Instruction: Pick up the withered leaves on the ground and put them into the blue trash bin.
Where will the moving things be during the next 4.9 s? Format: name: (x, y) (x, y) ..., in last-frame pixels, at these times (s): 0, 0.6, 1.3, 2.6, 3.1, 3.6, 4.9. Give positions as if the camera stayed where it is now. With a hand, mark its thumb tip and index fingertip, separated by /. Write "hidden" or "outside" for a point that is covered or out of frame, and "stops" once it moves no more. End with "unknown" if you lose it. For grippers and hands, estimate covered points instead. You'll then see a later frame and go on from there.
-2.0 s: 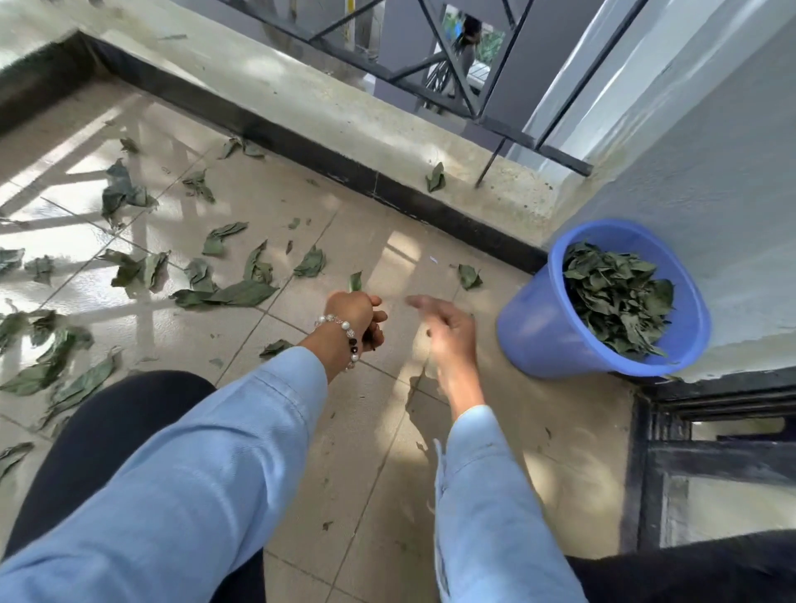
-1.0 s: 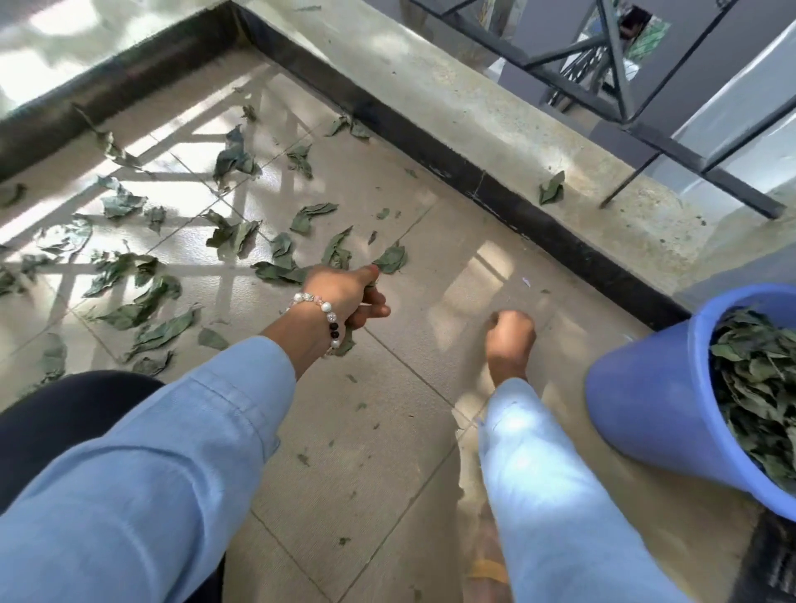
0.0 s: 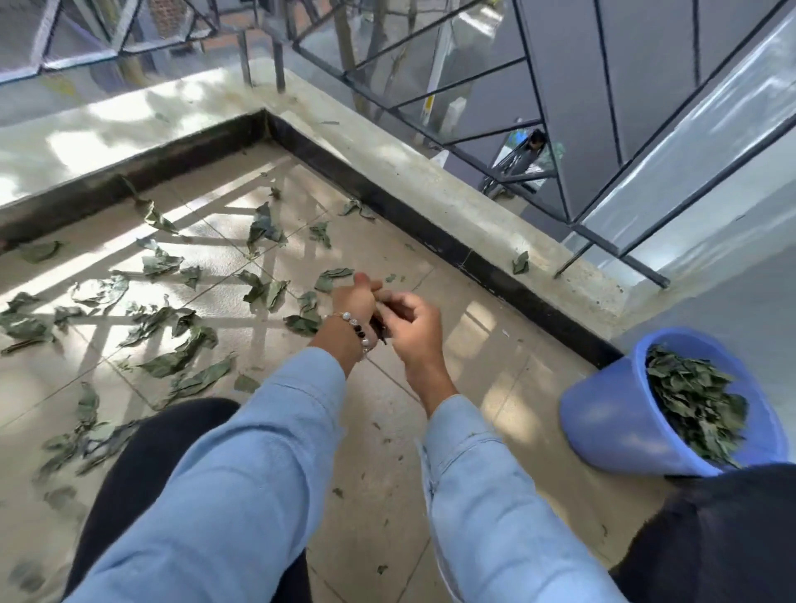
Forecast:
bunch of withered leaves: (378, 323) hidden hidden hidden hidden (311, 310) (267, 333)
broad withered leaf: (402, 312) (402, 312) (400, 294) hidden hidden hidden hidden
left hand: (364, 276)/(387, 289) (390, 267)/(397, 287) (349, 277)/(358, 293) unknown
right hand: (375, 304)/(372, 296) (497, 281)/(499, 276) (390, 322)/(386, 310) (293, 459)/(289, 454) unknown

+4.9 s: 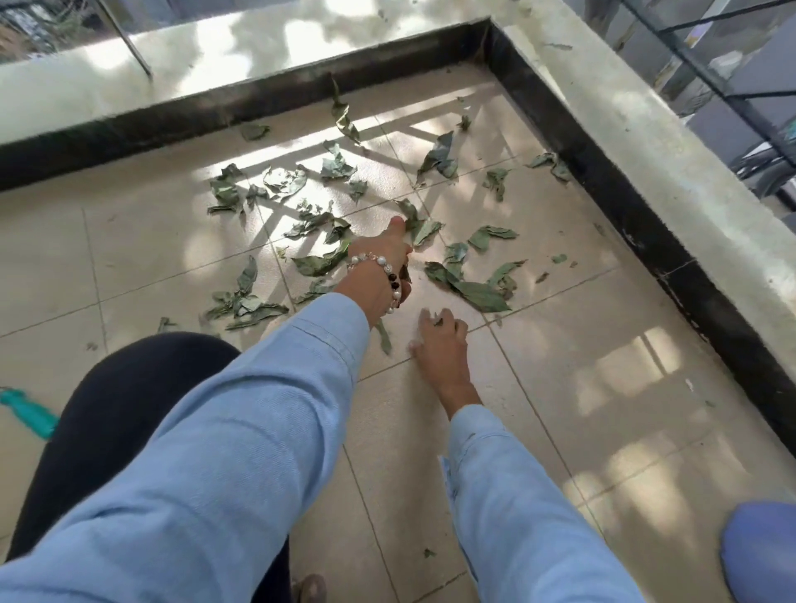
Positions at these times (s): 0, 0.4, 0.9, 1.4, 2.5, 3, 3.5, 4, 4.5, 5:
light blue perforated basket: hidden hidden (119, 531) (115, 557) outside outside outside outside outside outside
bunch of withered leaves: (405, 274) (394, 275) (205, 374) outside outside outside outside outside outside (161, 537)
left hand: (398, 211)/(397, 245) (382, 222)/(391, 253) (128, 317)/(199, 331) outside outside outside outside outside outside (70, 534)/(139, 518)
right hand: (423, 346)/(432, 314) (417, 320)/(413, 309) (179, 341)/(169, 340) (189, 440)/(199, 424) (177, 525)/(171, 524) (141, 564)/(132, 575) outside (85, 563)/(67, 577) (224, 461)/(211, 461) (167, 487)/(178, 474)

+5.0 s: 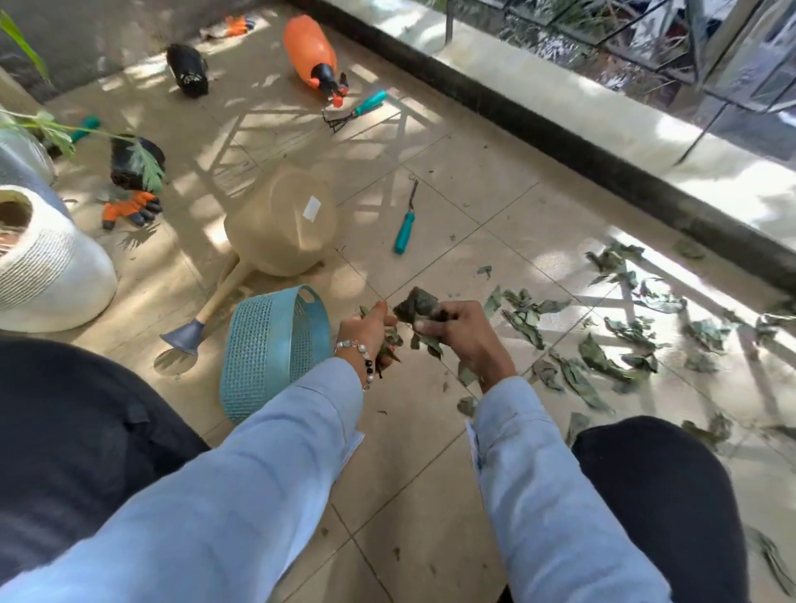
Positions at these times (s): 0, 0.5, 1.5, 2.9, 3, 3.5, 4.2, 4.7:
bunch of withered leaves: (388, 341) (389, 314) (374, 359) (354, 396) (352, 391) (346, 397) (487, 320) (544, 284)
left hand: (385, 296)/(394, 324) (388, 304)/(393, 313) (371, 341)/(364, 346) (343, 362)/(344, 381) (339, 363)/(346, 379) (338, 362)/(349, 379) (486, 284)/(496, 305) (563, 245)/(557, 270)
right hand: (416, 331)/(423, 333) (389, 334)/(388, 348) (394, 362)/(406, 327) (358, 390)/(343, 388) (368, 369)/(355, 370) (378, 369)/(373, 354) (468, 402)/(470, 393) (598, 288)/(616, 280)

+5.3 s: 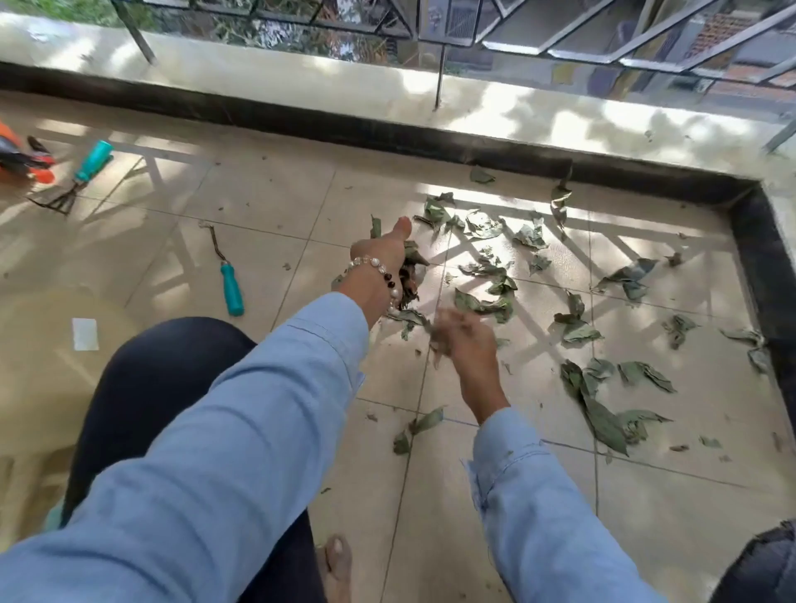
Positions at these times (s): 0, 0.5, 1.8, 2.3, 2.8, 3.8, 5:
bunch of withered leaves: (408, 267) (370, 262) (420, 263) (391, 224) (299, 233) (311, 235) (349, 237)
left hand: (415, 215)/(407, 248) (380, 211)/(376, 243) (450, 216)/(424, 237) (389, 186)/(375, 215) (295, 195)/(284, 215) (301, 191)/(290, 216) (348, 193)/(337, 214)
right hand: (439, 310)/(435, 310) (422, 419)/(416, 410) (434, 313)/(442, 305) (397, 236)/(388, 221) (357, 319)/(355, 293) (331, 320)/(332, 318) (418, 297)/(420, 277)

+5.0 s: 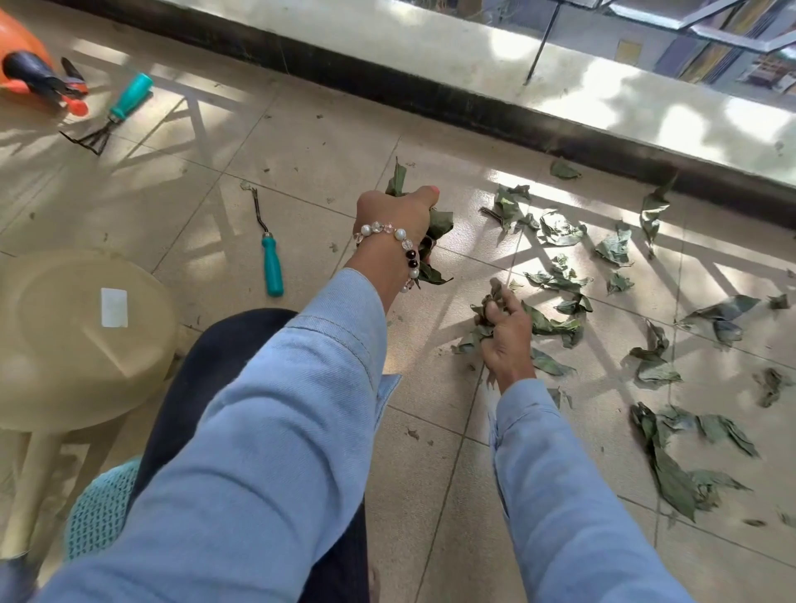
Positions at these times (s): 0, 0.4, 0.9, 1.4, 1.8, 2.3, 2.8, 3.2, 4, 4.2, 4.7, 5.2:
bunch of withered leaves: (432, 239) (486, 251) outside outside hidden outside hidden hidden hidden hidden hidden hidden
left hand: (440, 185)/(417, 207) (497, 203)/(470, 224) outside outside unknown
right hand: (483, 308)/(488, 284) (534, 318)/(539, 316) outside unknown

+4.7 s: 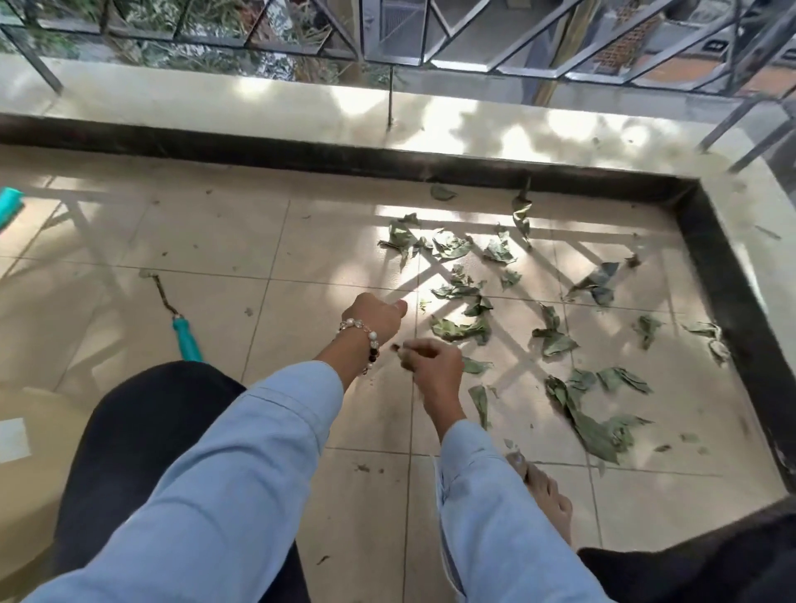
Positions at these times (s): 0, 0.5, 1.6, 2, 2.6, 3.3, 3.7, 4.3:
bunch of withered leaves: hidden hidden (460, 334) (463, 330) (444, 333) (403, 293) (405, 277) (390, 220)
left hand: (404, 299)/(394, 317) (399, 302)/(412, 295) (443, 300)/(472, 323) (450, 316)/(462, 311) (432, 298)/(434, 308) (384, 266)/(398, 274) (384, 243)/(411, 259) (367, 200)/(396, 210)
right hand: (400, 350)/(402, 343) (444, 315)/(444, 306) (449, 336)/(442, 329) (487, 390)/(493, 378) (446, 330)/(451, 331) (447, 289)/(444, 290) (451, 286)/(448, 282) (392, 203)/(394, 224)

